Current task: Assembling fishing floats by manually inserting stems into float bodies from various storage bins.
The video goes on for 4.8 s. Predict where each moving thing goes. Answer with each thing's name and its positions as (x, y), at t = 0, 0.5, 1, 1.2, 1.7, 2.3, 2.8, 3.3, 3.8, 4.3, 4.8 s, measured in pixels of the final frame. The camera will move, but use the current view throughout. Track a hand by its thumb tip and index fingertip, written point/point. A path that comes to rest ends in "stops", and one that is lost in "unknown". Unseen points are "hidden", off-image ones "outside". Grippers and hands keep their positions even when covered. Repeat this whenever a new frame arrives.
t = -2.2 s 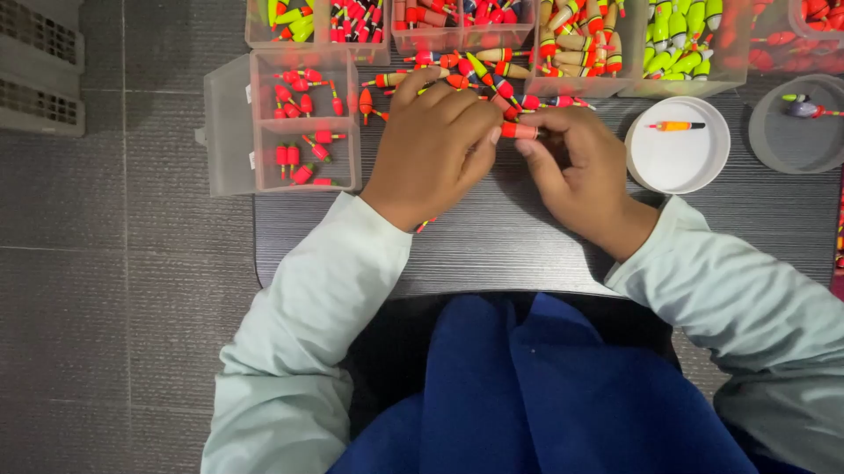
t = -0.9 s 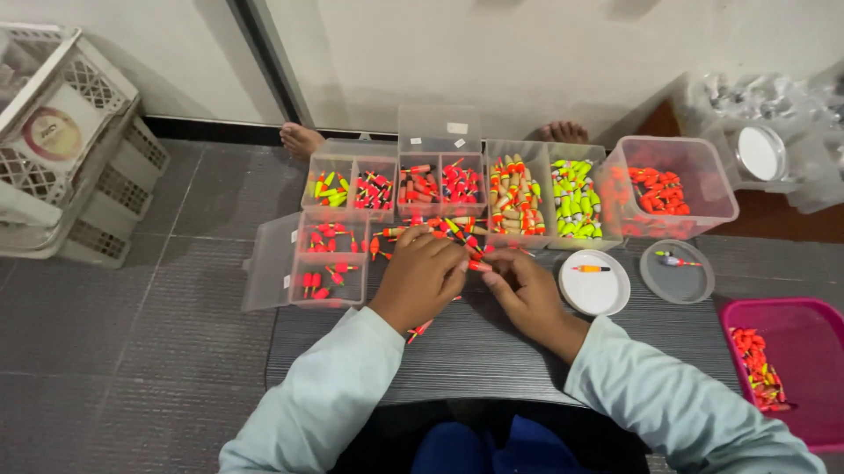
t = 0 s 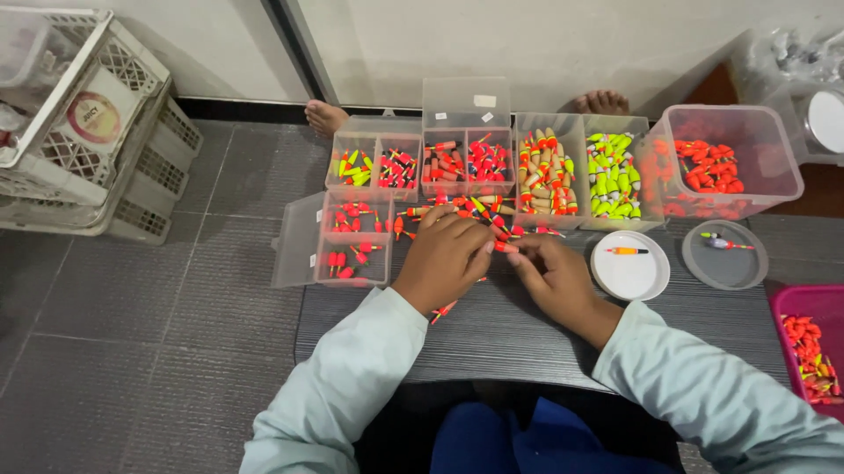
yellow float with white tip: hidden hidden (461, 286) (461, 286) (490, 269) (511, 258) (508, 259) (508, 255) (510, 254) (524, 239) hidden
left hand: (493, 246)/(491, 242) (490, 244)/(491, 234) (443, 240)/(456, 218) (449, 243)/(458, 213) (496, 253)/(494, 235) (505, 264)/(502, 251) (504, 265)/(501, 251) (505, 261)/(503, 247) (506, 260)/(503, 248) (502, 255)/(503, 229) (466, 226)/(477, 205)
right hand: (511, 256)/(512, 243) (511, 253)/(511, 241) (456, 177)/(474, 134) (471, 281)/(475, 265) (504, 282)/(506, 269) (523, 271)/(522, 268) (521, 269)/(512, 267) (521, 261)/(514, 261) (525, 261)/(513, 259) (535, 253)/(541, 252) (495, 297)/(489, 285)

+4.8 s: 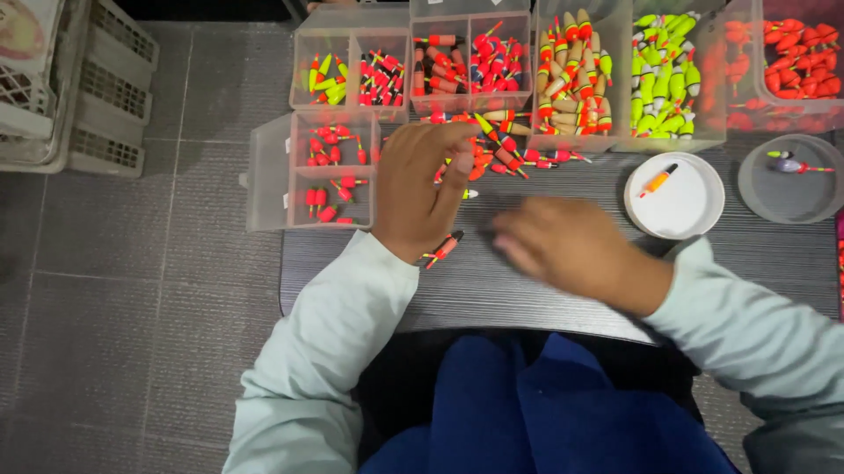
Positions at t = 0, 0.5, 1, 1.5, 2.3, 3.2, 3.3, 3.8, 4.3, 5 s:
red and salmon float with black tip: (446, 246) (487, 202) (509, 177) (509, 177) (507, 177) (509, 176) (509, 176) (511, 179) (427, 102) hidden
left hand: (463, 162)/(478, 130) (492, 170)/(490, 160) (491, 174)/(493, 172) (491, 173)/(493, 171) (490, 174)/(493, 169) (492, 172)/(495, 168) (492, 172)/(495, 168) (494, 174)/(495, 168) (420, 115)/(421, 120) (436, 139)/(453, 110)
right hand: (500, 242)/(494, 227) (493, 215)/(499, 200) (515, 186)/(517, 170) (520, 182)/(520, 177) (518, 184)/(519, 172) (517, 188)/(525, 170) (517, 185)/(522, 170) (521, 184)/(520, 171) (524, 188)/(518, 167) (445, 238)/(442, 229)

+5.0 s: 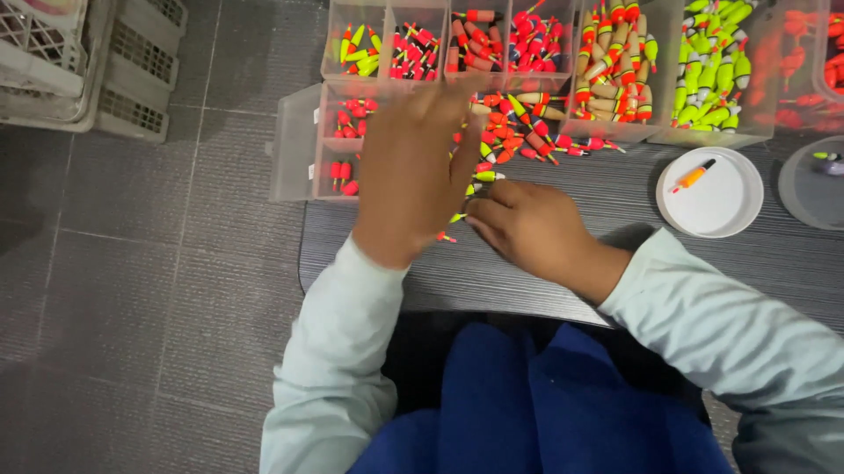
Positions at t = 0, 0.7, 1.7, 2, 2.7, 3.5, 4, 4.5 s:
yellow float with white tip: (458, 217) (550, 204) (563, 216) (565, 215) (565, 214) (562, 213) (567, 216) (592, 194)
left hand: (475, 113)/(495, 84) (527, 200)/(515, 183) (568, 216)/(564, 204) (563, 216)/(562, 209) (560, 212)/(560, 204) (566, 214)/(562, 196) (561, 214)/(558, 209) (554, 215)/(553, 185)
right hand: (469, 219)/(467, 209) (571, 213)/(575, 205) (576, 226)/(569, 220) (578, 224)/(568, 218) (579, 225)/(566, 216) (580, 223)/(568, 216) (579, 224)/(569, 216) (608, 206)/(616, 204)

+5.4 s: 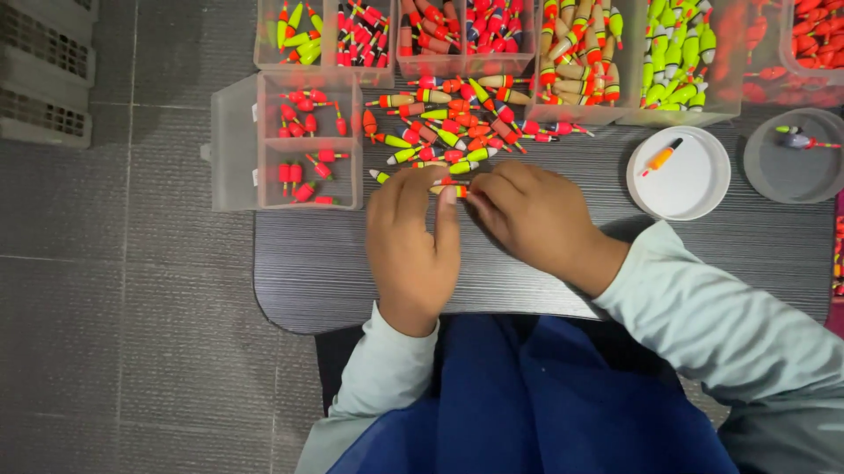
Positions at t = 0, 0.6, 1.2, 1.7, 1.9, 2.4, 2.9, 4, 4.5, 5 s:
tan float with yellow and red bands: (451, 191) (474, 201) (475, 206) (473, 209) (475, 202) (474, 201) (474, 204) (473, 206) (525, 132) hidden
left hand: (448, 185)/(445, 169) (468, 197)/(464, 183) (460, 193)/(467, 205) (456, 193)/(460, 202) (467, 197)/(468, 195) (463, 196)/(472, 190) (465, 197)/(468, 194) (474, 206)/(474, 199) (444, 200)/(436, 174) (406, 206)/(401, 177)
right hand: (473, 198)/(474, 183) (494, 210)/(487, 196) (492, 212)/(481, 201) (489, 214)/(481, 202) (493, 207)/(482, 197) (496, 206)/(483, 195) (494, 211)/(483, 198) (493, 212)/(483, 203) (548, 150)/(546, 165) (459, 205)/(459, 186)

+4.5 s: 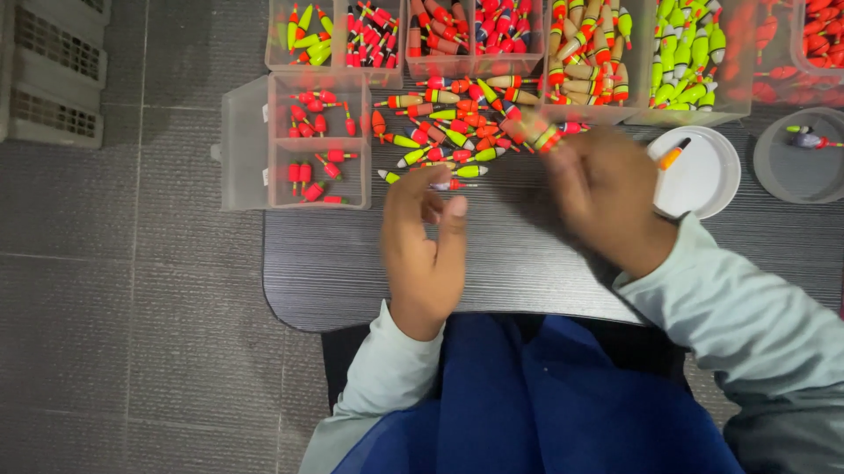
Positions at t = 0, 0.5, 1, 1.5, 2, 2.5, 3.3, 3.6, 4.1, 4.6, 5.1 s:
lavender and red float: (450, 184) (445, 183) (529, 237) (543, 235) (545, 232) (548, 231) (551, 232) (550, 228) (552, 217) (811, 147) (784, 163)
left hand: (454, 198)/(446, 172) (416, 204)/(412, 174) (530, 234)/(515, 239) (543, 246)/(538, 228) (542, 242)/(532, 230) (540, 237)/(539, 240) (545, 244)/(537, 224) (546, 247)/(543, 215) (536, 229)/(538, 197) (470, 199)/(477, 185) (425, 199)/(433, 184)
right hand: (557, 148)/(554, 163) (467, 204)/(467, 185) (543, 250)/(544, 233) (555, 242)/(548, 230) (556, 241)/(544, 237) (555, 240)/(543, 237) (556, 240)/(544, 235) (559, 239)/(546, 231) (562, 232)/(553, 223) (813, 148)/(802, 162) (491, 199)/(495, 170)

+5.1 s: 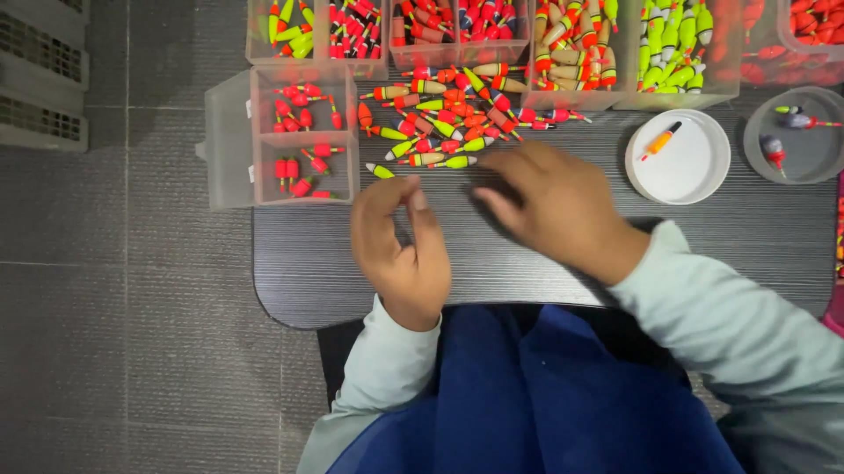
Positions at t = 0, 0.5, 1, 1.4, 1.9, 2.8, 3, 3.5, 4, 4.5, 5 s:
yellow float with white tip: (459, 162) (471, 183) (487, 194) (486, 194) (483, 192) (484, 195) (481, 195) (487, 197) (669, 42) hidden hidden
yellow float with white tip: (476, 145) (476, 145) (476, 145) (476, 145) (476, 145) (476, 145) (476, 145) (476, 145) (476, 145) (476, 145) (477, 181)
left hand: (409, 194)/(415, 179) (448, 186)/(453, 181) (459, 194)/(474, 206) (457, 194)/(470, 205) (456, 193)/(466, 200) (454, 193)/(468, 203) (453, 193)/(467, 203) (460, 194)/(471, 205) (453, 195)/(459, 190) (447, 187)/(455, 179) (459, 190)/(460, 181)
right hand: (479, 193)/(481, 163) (473, 190)/(473, 171) (487, 200)/(485, 179) (484, 198)/(482, 183) (484, 206)/(483, 176) (488, 202)/(484, 182) (485, 202)/(484, 181) (483, 201)/(481, 186) (657, 51)/(693, 42) (491, 165)/(485, 139) (477, 188)/(477, 169)

